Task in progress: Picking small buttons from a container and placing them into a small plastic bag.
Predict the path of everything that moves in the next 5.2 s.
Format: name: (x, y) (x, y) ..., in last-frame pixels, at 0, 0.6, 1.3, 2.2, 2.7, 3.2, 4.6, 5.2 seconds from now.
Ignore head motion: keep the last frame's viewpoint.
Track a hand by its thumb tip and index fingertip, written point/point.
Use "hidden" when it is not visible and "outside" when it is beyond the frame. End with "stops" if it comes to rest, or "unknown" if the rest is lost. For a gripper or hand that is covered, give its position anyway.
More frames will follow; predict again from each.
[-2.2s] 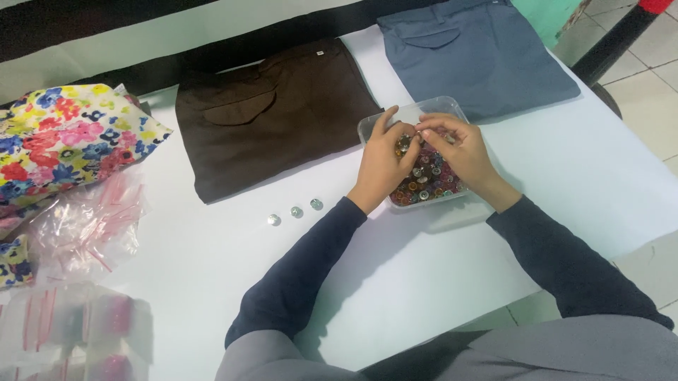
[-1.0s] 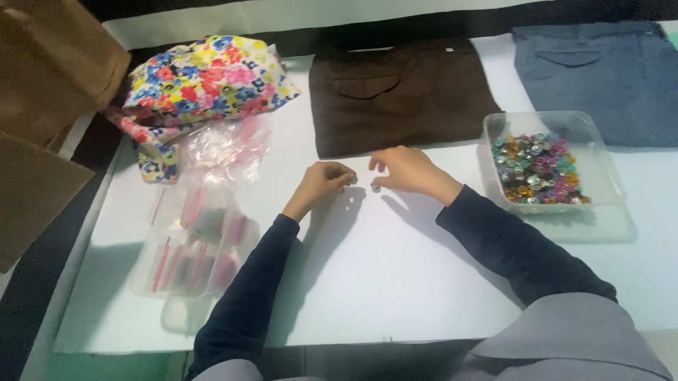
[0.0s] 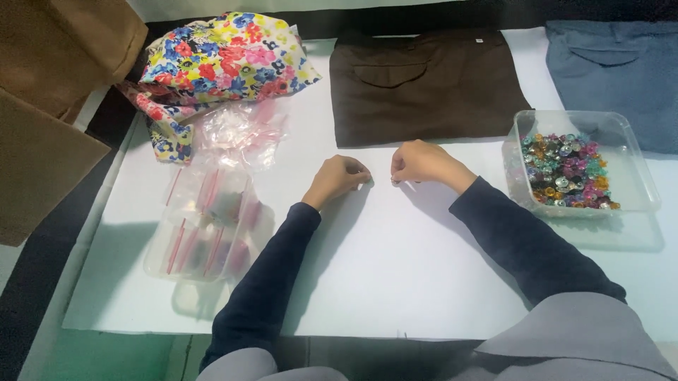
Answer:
shiny silver button: (370, 183) (370, 182) hidden (396, 192) stops
handful of colourful buttons: hidden hidden hidden hidden (583, 192) (614, 158) stops
left hand: (367, 178)/(366, 173) (369, 178)/(368, 173) (458, 138)/(455, 128) (577, 226)/(572, 174) (564, 201)/(562, 184) (608, 165)/(593, 148) (605, 151)/(607, 143) (610, 149)/(606, 135)
right hand: (396, 181)/(395, 177) (394, 180)/(393, 178) (463, 146)/(464, 140) (582, 217)/(572, 180) (583, 202)/(572, 187) (615, 169)/(603, 157) (635, 158)/(619, 143) (627, 165)/(614, 142)

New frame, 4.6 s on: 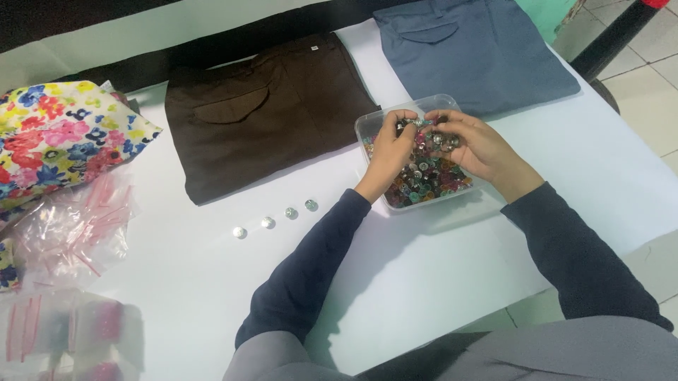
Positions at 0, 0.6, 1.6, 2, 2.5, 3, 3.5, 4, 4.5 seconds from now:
handful of colourful buttons: (430, 134) (426, 132) (427, 126) (427, 129) (424, 126) (424, 126) (416, 126) (414, 128) (392, 126)
left hand: (412, 128)/(416, 119) (414, 127)/(411, 113) (404, 129)/(403, 110) (396, 127)/(400, 108) (410, 131)/(398, 108) (394, 127)/(398, 102) (399, 131)/(402, 104) (421, 124)/(400, 109) (428, 122)/(403, 113)
right hand: (439, 126)/(426, 115) (434, 134)/(423, 116) (446, 137)/(432, 108) (447, 118)/(432, 107) (448, 130)/(431, 109) (452, 109)/(429, 106) (444, 143)/(427, 109) (441, 113)/(423, 116) (429, 128)/(419, 124)

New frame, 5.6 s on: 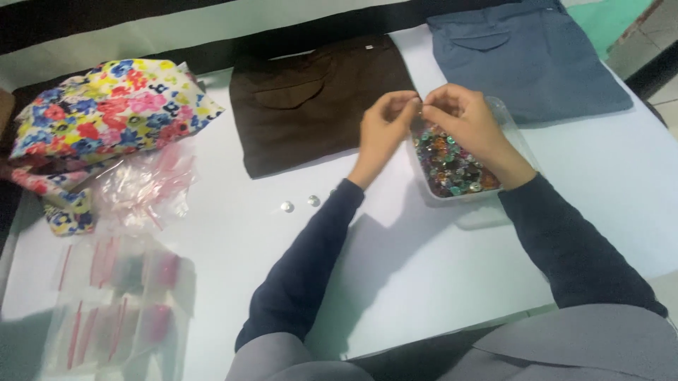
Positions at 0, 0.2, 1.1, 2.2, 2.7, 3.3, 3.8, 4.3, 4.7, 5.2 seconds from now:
shiny silver button: (420, 108) (354, 119) (243, 203) (249, 215) stops
left hand: (415, 103)/(413, 94) (354, 114)/(356, 115) (249, 199)/(253, 195) (254, 175)/(254, 170) (418, 157)/(417, 135) (442, 187)/(445, 164) (435, 170)/(438, 153) (443, 141)/(444, 137) (444, 124)/(447, 127) (446, 121)/(448, 119)
right hand: (424, 109)/(422, 105) (362, 121)/(361, 114) (247, 202)/(254, 195) (266, 189)/(277, 180) (425, 146)/(430, 136) (468, 193)/(450, 159) (461, 183)/(451, 149) (451, 151)/(440, 147) (459, 139)/(452, 130) (467, 138)/(458, 123)

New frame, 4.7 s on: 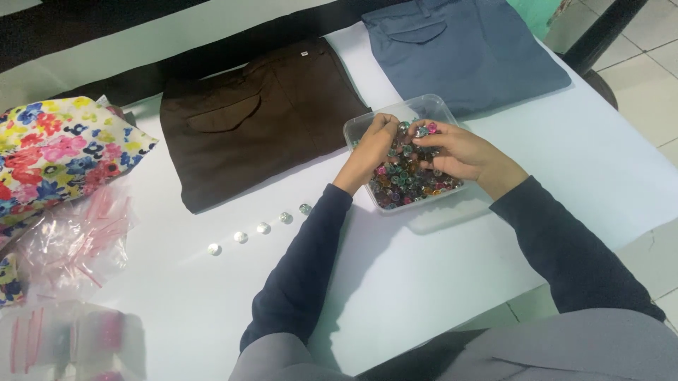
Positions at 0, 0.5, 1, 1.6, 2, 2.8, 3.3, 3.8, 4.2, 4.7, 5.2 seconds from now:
shiny silver button: hidden hidden hidden hidden hidden (406, 123) (408, 121) (305, 204) (296, 228) (302, 223) (302, 227)
left hand: (397, 126)/(402, 127) (398, 123)/(401, 120) (394, 134)/(396, 115) (406, 134)/(406, 116) (412, 132)/(405, 129) (408, 123)/(404, 123) (408, 123)/(404, 119) (309, 200)/(308, 198) (303, 222)/(301, 226) (301, 221)/(301, 219) (301, 213)/(299, 214)
right hand: (413, 140)/(406, 130) (422, 136)/(411, 122) (431, 143)/(409, 113) (419, 133)/(408, 118) (419, 133)/(411, 121) (425, 141)/(412, 133) (410, 122)/(409, 119) (318, 193)/(317, 193) (308, 219)/(311, 223) (305, 212)/(317, 210) (307, 201)/(315, 200)

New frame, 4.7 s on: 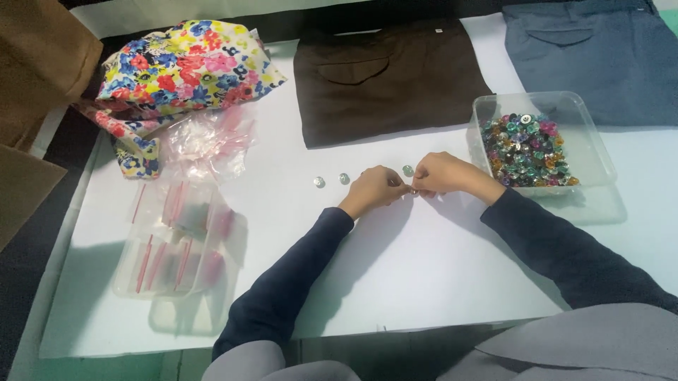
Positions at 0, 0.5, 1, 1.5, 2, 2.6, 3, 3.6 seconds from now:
left hand: (407, 190)/(402, 189) (409, 182)/(401, 184) (519, 180)/(526, 175) (499, 171)/(496, 155) (496, 163)/(497, 155) (518, 143)/(523, 135) (522, 152)/(522, 137) (506, 149)/(526, 134)
right hand: (408, 184)/(416, 186) (417, 173)/(421, 175) (519, 163)/(509, 148) (526, 185)/(511, 151) (524, 152)/(514, 138) (541, 148)/(527, 131) (541, 150)/(524, 128) (545, 147)/(525, 117)

